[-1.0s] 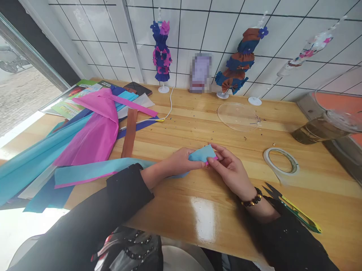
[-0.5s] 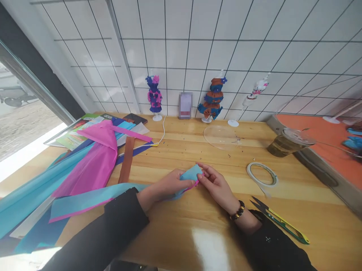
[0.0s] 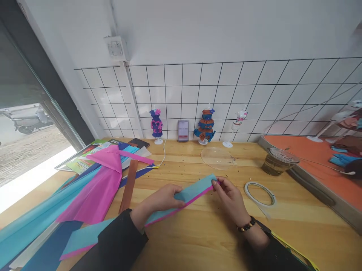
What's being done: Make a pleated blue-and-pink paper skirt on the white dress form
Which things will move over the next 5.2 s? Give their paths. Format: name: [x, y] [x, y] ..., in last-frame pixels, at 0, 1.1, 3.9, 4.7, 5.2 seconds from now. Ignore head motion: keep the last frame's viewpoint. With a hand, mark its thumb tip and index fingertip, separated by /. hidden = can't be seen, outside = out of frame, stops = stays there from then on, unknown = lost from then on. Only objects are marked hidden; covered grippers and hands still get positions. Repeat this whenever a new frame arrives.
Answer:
layered blue and pink paper strip: [153, 215] [199, 185] [188, 183] stops
white dress form on a stand: [236, 125] [236, 125] [242, 115] [154, 170] [155, 172]
yellow and black thread snips: [290, 247] [290, 247] [290, 247] [290, 247] [229, 214]
left hand: [185, 205]/[180, 202] [143, 208]/[146, 205] [162, 184]/[166, 181] [159, 179]/[164, 182] [160, 179]/[166, 183]
right hand: [213, 183]/[211, 183] [254, 173]/[254, 173] [230, 126]/[230, 132] [188, 200]/[185, 196] unknown

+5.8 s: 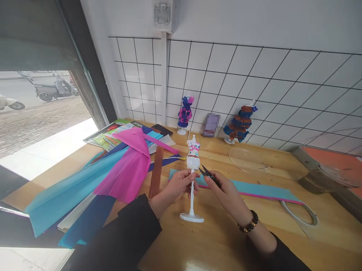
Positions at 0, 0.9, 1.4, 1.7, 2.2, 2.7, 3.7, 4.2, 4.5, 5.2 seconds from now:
white dress form on a stand: [193, 164] [198, 165] [196, 165] [192, 161] [196, 166] [205, 191] [190, 180] stops
yellow and black thread snips: [212, 178] [224, 169] [219, 172] [214, 171] [221, 170] [224, 184] [203, 179] [200, 179] [197, 178] [197, 178]
left hand: [196, 173]/[199, 178] [201, 178]/[194, 179] [200, 177]/[193, 178] [192, 168]/[197, 172] [196, 173]/[202, 178] [200, 194]/[198, 204] [182, 159]/[183, 168] stops
right hand: [206, 178]/[203, 177] [209, 168]/[207, 171] [207, 171]/[205, 172] [209, 171]/[204, 171] [213, 173]/[213, 165] [215, 194]/[214, 187] [202, 183]/[200, 173] [200, 183]/[198, 173] stops

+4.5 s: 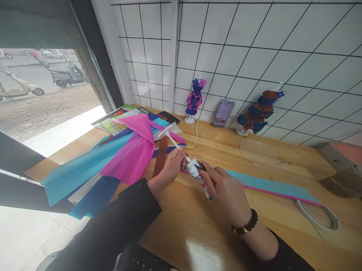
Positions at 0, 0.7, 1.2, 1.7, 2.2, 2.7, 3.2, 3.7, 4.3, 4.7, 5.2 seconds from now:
white dress form on a stand: [193, 169] [193, 169] [186, 153] [192, 156] [200, 163] [212, 161] [238, 174] [219, 180] [211, 179] stops
yellow and black thread snips: [203, 168] [202, 168] [213, 160] [215, 198] [259, 210] [279, 219] stops
left hand: [186, 147]/[187, 157] [188, 148]/[189, 158] [177, 141]/[174, 148] [179, 144]/[177, 151] [186, 148]/[184, 156] [194, 156]/[200, 164] [210, 190]/[221, 195] [219, 185]/[221, 179] [207, 184]/[212, 187] [211, 181]/[213, 186] [211, 181]/[215, 185]
right hand: [204, 173]/[203, 164] [203, 173]/[202, 165] [213, 165]/[212, 157] [215, 198]/[211, 194] [264, 216]/[259, 210] [233, 163]/[220, 164] [250, 159]/[239, 166] [230, 163]/[228, 178] [216, 165]/[217, 175] [218, 164]/[219, 177] [219, 164]/[215, 175]

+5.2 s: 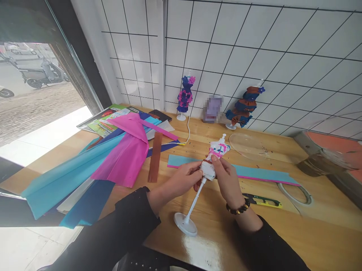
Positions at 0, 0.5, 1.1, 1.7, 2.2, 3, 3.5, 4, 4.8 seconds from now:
white dress form on a stand: [208, 171] [228, 163] [231, 159] [228, 160] stops
left hand: [206, 173]/[210, 177] [207, 165]/[204, 162] [223, 164]/[218, 166] [220, 163]/[219, 168] [221, 161]/[215, 169] [217, 155]/[216, 166] [222, 161]/[215, 169] [220, 152]/[216, 161] [223, 156]/[219, 166]
right hand: [212, 157]/[209, 168] [244, 157]/[240, 171] [241, 159]/[234, 161] [240, 158]/[231, 156] [235, 159]/[228, 156] [247, 155]/[233, 157] [243, 155]/[234, 167] unknown

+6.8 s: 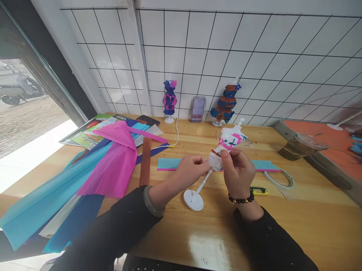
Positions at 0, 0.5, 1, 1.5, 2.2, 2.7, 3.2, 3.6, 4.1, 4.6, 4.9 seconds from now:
left hand: [209, 167]/[207, 173] [212, 168]/[212, 172] [210, 169]/[208, 171] [203, 165]/[198, 169] [207, 162]/[201, 165] [205, 161]/[201, 170] [208, 160]/[203, 169] [203, 154]/[203, 163] [202, 151]/[203, 158] [210, 157]/[206, 168] [207, 156]/[205, 166]
right hand: [222, 153]/[225, 159] [224, 152]/[228, 160] [220, 156]/[226, 161] [223, 151]/[225, 161] [223, 149]/[222, 160] [224, 149]/[219, 157] [222, 149]/[220, 159] [229, 148]/[219, 154] [231, 145]/[218, 147] [226, 148]/[213, 153] [224, 147]/[212, 151]

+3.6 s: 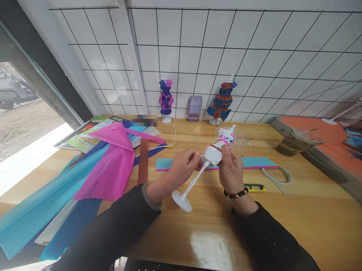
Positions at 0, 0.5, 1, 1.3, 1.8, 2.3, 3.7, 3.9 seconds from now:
white dress form on a stand: [212, 156] [214, 154] [212, 156] [210, 156] [209, 155] [205, 156] [217, 158] [220, 157]
left hand: [200, 153]/[200, 163] [199, 150]/[200, 158] [207, 156]/[204, 167] [204, 155]/[202, 165] [202, 153]/[200, 164] [203, 161]/[202, 166] [191, 144]/[191, 154] [192, 144]/[195, 154]
right hand: [226, 146]/[216, 153] [227, 144]/[215, 145] [222, 146]/[210, 152] [221, 145]/[209, 150] [223, 145]/[208, 147] [212, 149]/[208, 150] [222, 148]/[215, 148] [226, 147]/[218, 145]

